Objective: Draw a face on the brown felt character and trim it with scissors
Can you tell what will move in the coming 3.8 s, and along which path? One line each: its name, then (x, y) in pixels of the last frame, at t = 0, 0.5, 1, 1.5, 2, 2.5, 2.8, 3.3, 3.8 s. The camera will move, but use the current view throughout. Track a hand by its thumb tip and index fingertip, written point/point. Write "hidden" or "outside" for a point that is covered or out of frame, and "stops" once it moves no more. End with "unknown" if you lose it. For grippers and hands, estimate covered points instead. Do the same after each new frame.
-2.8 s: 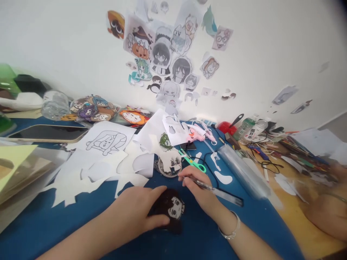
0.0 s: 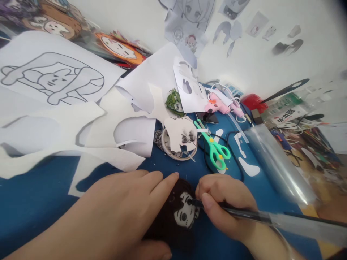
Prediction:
brown felt character head: (177, 211) (177, 211) (177, 212) (179, 207) (179, 208) (180, 208) (180, 209) (180, 208) (181, 192)
black pen with clear barrel: (261, 217) (260, 217) (262, 214) (265, 236) (261, 241) (262, 239) (262, 238) (260, 234) (298, 193)
left hand: (153, 228)/(174, 186) (154, 229)/(175, 186) (154, 230)/(176, 189) (169, 223)/(173, 187) (167, 234)/(178, 184) (167, 237)/(176, 187) (169, 239)/(178, 187) (166, 237)/(175, 183) (154, 189)/(179, 166)
right hand: (202, 193)/(229, 210) (202, 193)/(229, 211) (204, 188)/(229, 210) (204, 207)/(233, 227) (202, 207)/(234, 231) (203, 210)/(233, 232) (201, 209)/(230, 234) (201, 210)/(231, 230) (232, 162)/(235, 179)

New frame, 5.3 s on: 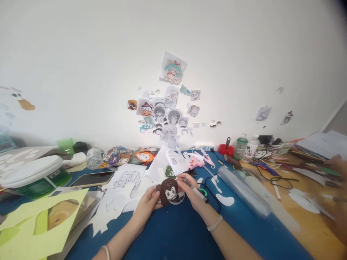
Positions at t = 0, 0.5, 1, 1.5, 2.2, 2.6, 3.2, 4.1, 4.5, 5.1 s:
brown felt character head: (169, 191) (172, 224) (176, 230) (178, 229) (180, 231) stops
black pen with clear barrel: (194, 190) (193, 200) (204, 196) (206, 208) (203, 210) (204, 210) (203, 210) (203, 219) stops
left hand: (162, 189)/(166, 186) (170, 215)/(173, 209) outside/(173, 214) (169, 258)/(175, 213) (170, 258)/(176, 216) (172, 256)/(176, 214) (171, 256)/(176, 215) (171, 255)/(175, 219) stops
right hand: (178, 180)/(177, 177) (173, 192)/(173, 188) (184, 193)/(183, 194) (187, 207)/(194, 217) (185, 210)/(193, 216) (186, 210)/(194, 216) (185, 209)/(193, 216) (186, 220)/(192, 225) (185, 221)/(194, 224) (185, 222)/(194, 223)

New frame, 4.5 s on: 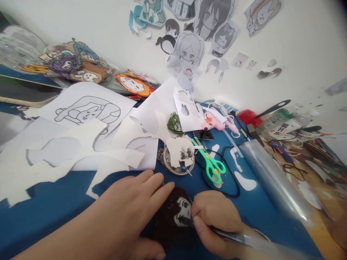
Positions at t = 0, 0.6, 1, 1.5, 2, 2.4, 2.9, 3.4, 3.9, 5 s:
brown felt character head: (175, 216) (175, 216) (175, 216) (175, 216) (176, 216) (175, 217) (176, 198) (181, 206) (184, 209) (155, 147)
black pen with clear barrel: (240, 238) (240, 238) (240, 237) (240, 237) (241, 238) (241, 238) (255, 201) (228, 198) (219, 194) (193, 192)
left hand: (156, 255)/(169, 194) (157, 254)/(169, 191) (157, 256)/(170, 192) (157, 254)/(169, 192) (158, 255)/(170, 191) (157, 256)/(169, 192) (145, 203)/(175, 177) (149, 208)/(164, 188) (166, 191)/(169, 176) (139, 143)/(141, 131)
right hand: (197, 219)/(219, 236) (195, 220)/(219, 234) (196, 221)/(217, 237) (196, 215)/(213, 237) (197, 219)/(219, 236) (196, 220)/(218, 238) (219, 179)/(216, 191) (211, 175)/(201, 171) (202, 185)/(195, 178) (199, 155)/(187, 149)

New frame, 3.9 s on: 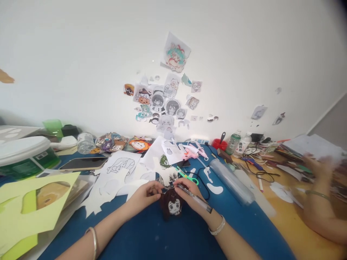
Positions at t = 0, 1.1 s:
brown felt character head: (171, 203) (155, 176)
black pen with clear barrel: (195, 198) (180, 201)
left hand: (162, 195)/(163, 190) (147, 174)/(148, 169)
right hand: (177, 188)/(174, 186) (180, 176)/(173, 174)

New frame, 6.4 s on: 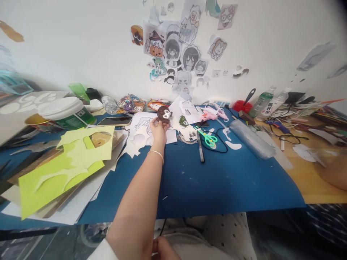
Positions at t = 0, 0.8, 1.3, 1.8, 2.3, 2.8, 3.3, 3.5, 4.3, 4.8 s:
brown felt character head: (164, 114) (165, 114) (167, 115) (171, 115) (171, 115) (172, 115) (173, 112) (176, 112) (179, 108) (184, 112)
green scissors: (207, 137) (207, 137) (207, 137) (207, 137) (207, 137) (207, 137) (206, 131) (205, 132) (202, 119) (201, 118)
white paper scrap with printed eyes: (189, 133) (189, 133) (189, 133) (186, 131) (209, 114) (221, 114) stops
left hand: (158, 117)/(159, 116) (159, 116)/(160, 115) (161, 115)/(161, 114) (165, 116)/(165, 114) (165, 116)/(165, 114) (166, 116)/(165, 114) (169, 115)/(168, 112) (170, 111)/(167, 109) (170, 104)/(165, 100) (183, 112)/(172, 106)

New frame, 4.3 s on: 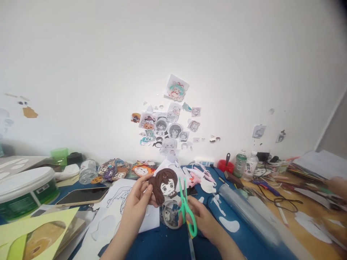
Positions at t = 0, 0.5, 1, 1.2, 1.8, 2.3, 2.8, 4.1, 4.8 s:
brown felt character head: (165, 185) (170, 188) (170, 191) (168, 189) (166, 187) (169, 191) (169, 193) (170, 192) (172, 195)
green scissors: (186, 207) (190, 204) (191, 207) (188, 211) (190, 210) (187, 210) (184, 211) (182, 207) (179, 205)
left hand: (155, 184)/(152, 175) (169, 190)/(158, 179) (177, 199)/(162, 178) (175, 196)/(165, 180) (172, 193)/(164, 180) (177, 195)/(166, 182) (176, 198)/(165, 182) (178, 201)/(166, 181) (181, 201)/(169, 181)
right hand: (184, 214)/(179, 208) (180, 211)/(175, 205) (175, 220)/(170, 210) (175, 226)/(170, 213) (178, 217)/(175, 214) (178, 228)/(171, 210) (179, 227)/(171, 214) (177, 221)/(173, 216) (182, 225)/(174, 217)

